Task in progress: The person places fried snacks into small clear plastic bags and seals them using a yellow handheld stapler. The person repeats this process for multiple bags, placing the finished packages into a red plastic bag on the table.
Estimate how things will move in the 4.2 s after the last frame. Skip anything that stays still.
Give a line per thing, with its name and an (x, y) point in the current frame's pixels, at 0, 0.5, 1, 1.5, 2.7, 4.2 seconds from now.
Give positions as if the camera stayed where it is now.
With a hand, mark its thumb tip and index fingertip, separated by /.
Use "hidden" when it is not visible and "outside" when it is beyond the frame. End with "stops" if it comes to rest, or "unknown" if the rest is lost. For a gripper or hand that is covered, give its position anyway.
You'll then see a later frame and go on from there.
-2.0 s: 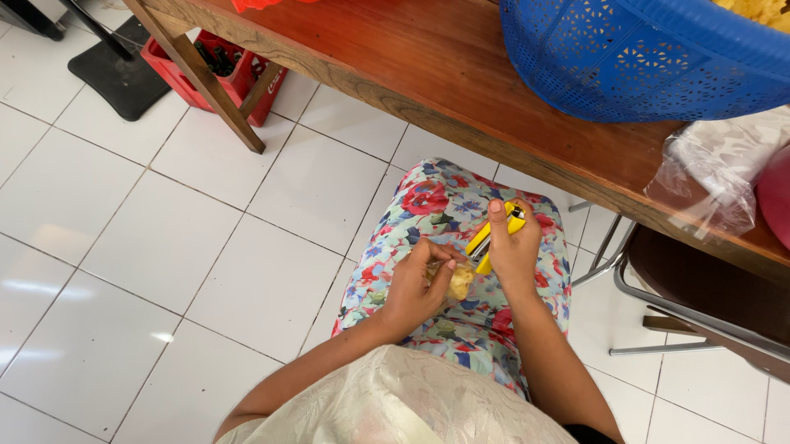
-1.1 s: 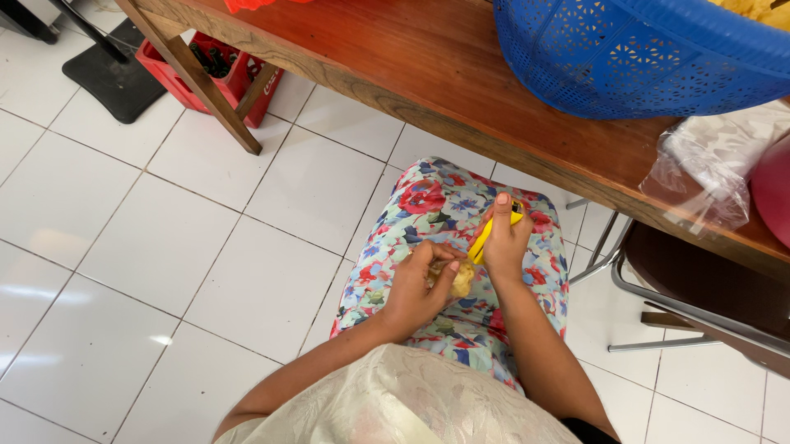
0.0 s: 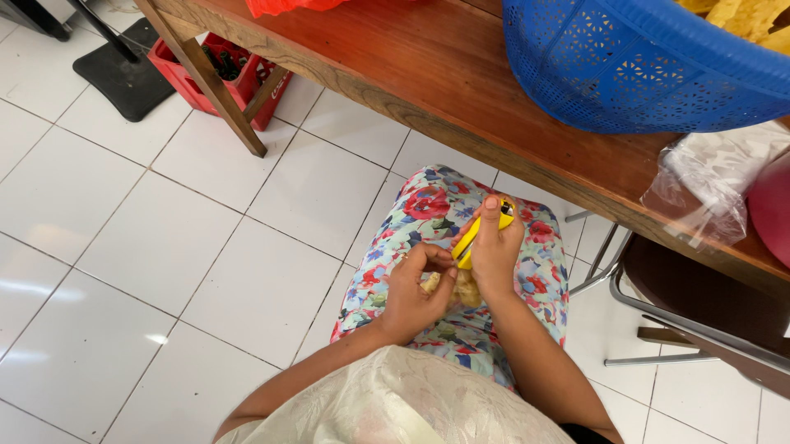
yellow handheld stapler: (481, 233) (484, 235) (483, 225) (533, 216) (490, 228) (468, 252)
clear packet filled with fried snacks: (457, 286) (454, 286) (455, 280) (466, 271) (448, 228) (436, 243)
left hand: (455, 269)/(447, 256) (461, 270)/(450, 253) (469, 297)/(451, 245) (462, 283)/(453, 244) (462, 247)/(456, 218) (443, 247)/(436, 242)
right hand: (493, 198)/(480, 211) (499, 199)/(481, 221) (509, 185)/(485, 205) (589, 181)/(546, 190) (459, 233)/(465, 214) (448, 249)/(453, 236)

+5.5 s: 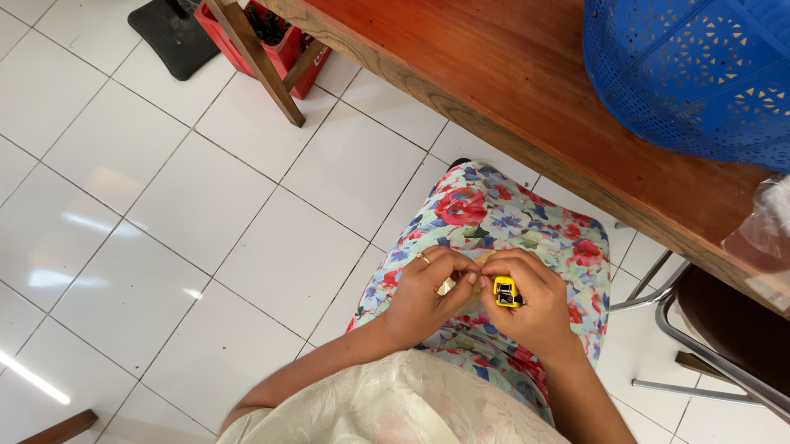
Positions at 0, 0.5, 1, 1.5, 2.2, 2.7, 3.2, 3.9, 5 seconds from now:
yellow handheld stapler: (506, 292) (485, 291) (452, 286) (457, 284) (594, 248) (598, 238) (618, 210) (656, 155) (656, 155)
clear packet filled with fried snacks: (465, 277) (451, 269) (422, 264) (428, 262) (459, 169) outside outside stops
left hand: (473, 277)/(471, 270) (451, 281)/(446, 272) (420, 279)/(413, 270) (429, 276)/(421, 267) (463, 210)/(452, 127) outside outside (595, 126)/(611, 109) outside
right hand: (482, 277)/(489, 269) (460, 278)/(464, 268) (428, 278)/(431, 267) (431, 274)/(438, 266) (551, 231)/(561, 212) (563, 225)/(573, 216) (584, 192)/(618, 158) (700, 194)/(737, 195) outside/(778, 315)

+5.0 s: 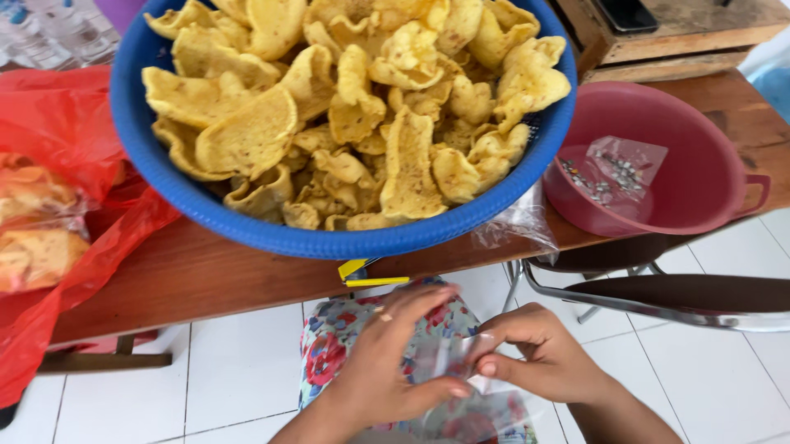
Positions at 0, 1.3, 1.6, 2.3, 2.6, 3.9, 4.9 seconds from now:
small clear plastic bag: (469, 385) (398, 366) (395, 362) (385, 344) (367, 367) (307, 363) (279, 334)
left hand: (451, 374)/(436, 306) (399, 334)/(386, 305) (398, 330)/(387, 304) (354, 367)/(343, 351) (332, 400)/(327, 357) (327, 406)/(322, 341) (293, 360)/(239, 313)
right hand: (485, 362)/(477, 359) (424, 329)/(424, 319) (423, 327)/(428, 320) (426, 368)/(421, 349) (425, 393)/(436, 380) (327, 111)/(316, 76) (267, 184)/(252, 184)

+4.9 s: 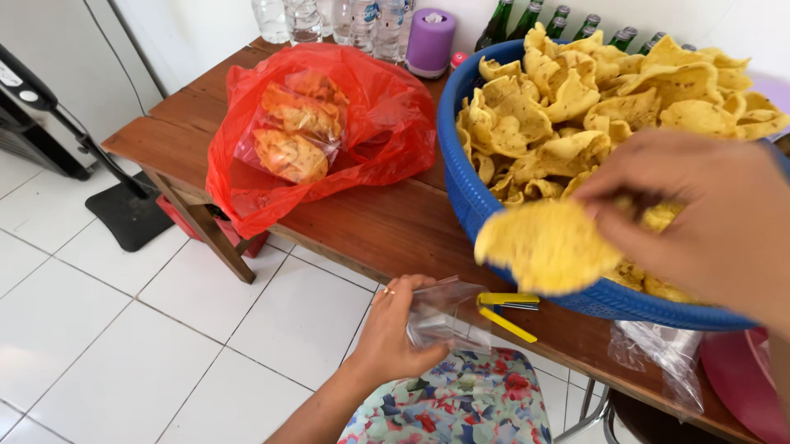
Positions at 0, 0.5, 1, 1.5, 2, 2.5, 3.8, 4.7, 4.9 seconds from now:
small clear plastic bag: (447, 316) (458, 324) (459, 334) (457, 340) (442, 335) (459, 345) (442, 349) (443, 363) (442, 353)
large flat fried cracker: (546, 247) (502, 310) (494, 319) (469, 312) (447, 318) (459, 315) (428, 361) (440, 370) (437, 358)
left hand: (446, 343)/(427, 282) (458, 356)/(445, 292) (472, 370)/(452, 296) (483, 379)/(439, 290) (466, 341)/(421, 289) (433, 303)/(430, 300) (450, 309)/(463, 304) (445, 309)/(478, 300) (414, 303)/(473, 318)
right hand: (590, 202)/(573, 198) (503, 291)/(502, 275) (497, 279)/(497, 267) (479, 277)/(485, 265) (462, 341)/(476, 298) (473, 326)/(475, 314) (485, 357)/(455, 337) (482, 346)/(455, 332) (490, 341)/(457, 328)

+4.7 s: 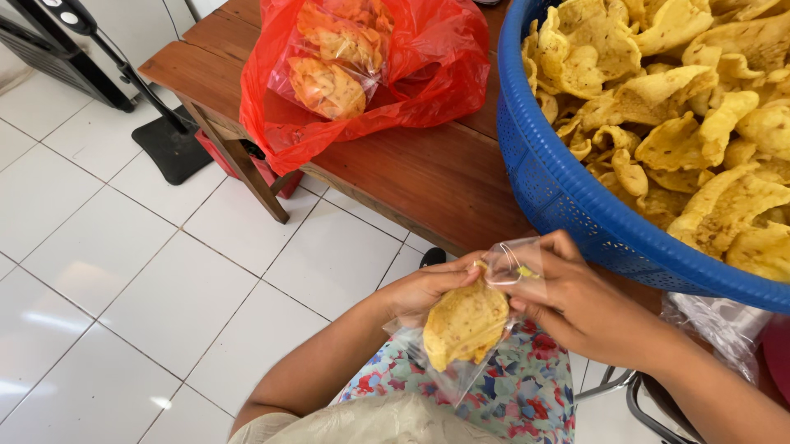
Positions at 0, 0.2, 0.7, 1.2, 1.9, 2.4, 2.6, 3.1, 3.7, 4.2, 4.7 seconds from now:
small clear plastic bag: (469, 318) (469, 308) (479, 314) (451, 282) (438, 278) (418, 398) (412, 424) outside outside outside outside
large flat fried cracker: (465, 324) (465, 313) (463, 323) (440, 298) (431, 294) (397, 407) (398, 431) outside outside outside outside
small curled fried cracker: (725, 123) (725, 123) (725, 123) (701, 138) (667, 158) (552, 377) (541, 410) (580, 443) outside outside outside
left hand: (477, 263)/(512, 258) (445, 254)/(506, 276) (440, 288)/(498, 307) (418, 253)/(470, 267) (413, 246)/(466, 262) (388, 346)/(467, 384) (391, 410)/(467, 406) outside/(478, 434) outside outside outside
right hand: (515, 306)/(488, 288) (525, 302)/(490, 284) (560, 364)/(542, 354) (660, 98)/(660, 63) (704, 178)/(704, 116) (592, 400)/(573, 359) (575, 433)/(559, 380) outside outside outside outside

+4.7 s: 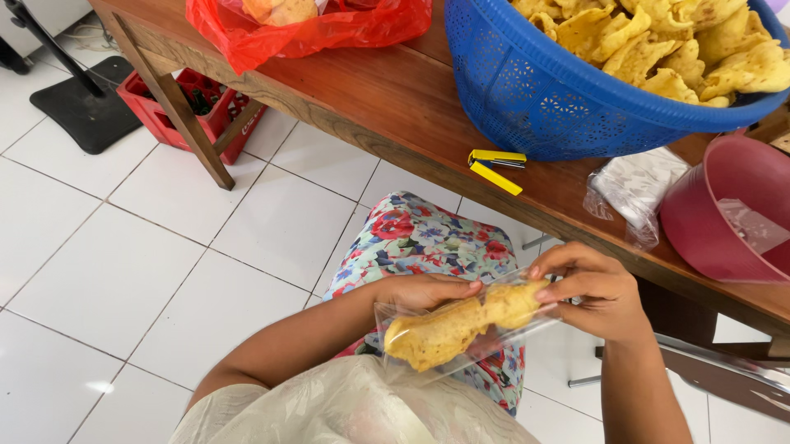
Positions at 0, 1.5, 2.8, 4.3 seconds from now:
small clear plastic bag: (459, 327) (477, 262) (469, 282) (440, 287)
large flat fried cracker: (433, 334) (452, 260) (447, 280) (435, 303)
small curled fried cracker: (516, 303) (506, 252) (498, 273) (450, 275)
left hand: (478, 284)/(492, 313) (433, 285)/(443, 228) (419, 287)/(436, 253) (443, 258)/(460, 258)
right hand: (539, 310)/(543, 295) (530, 266)/(539, 252) (515, 294)/(526, 284) (476, 268)/(483, 266)

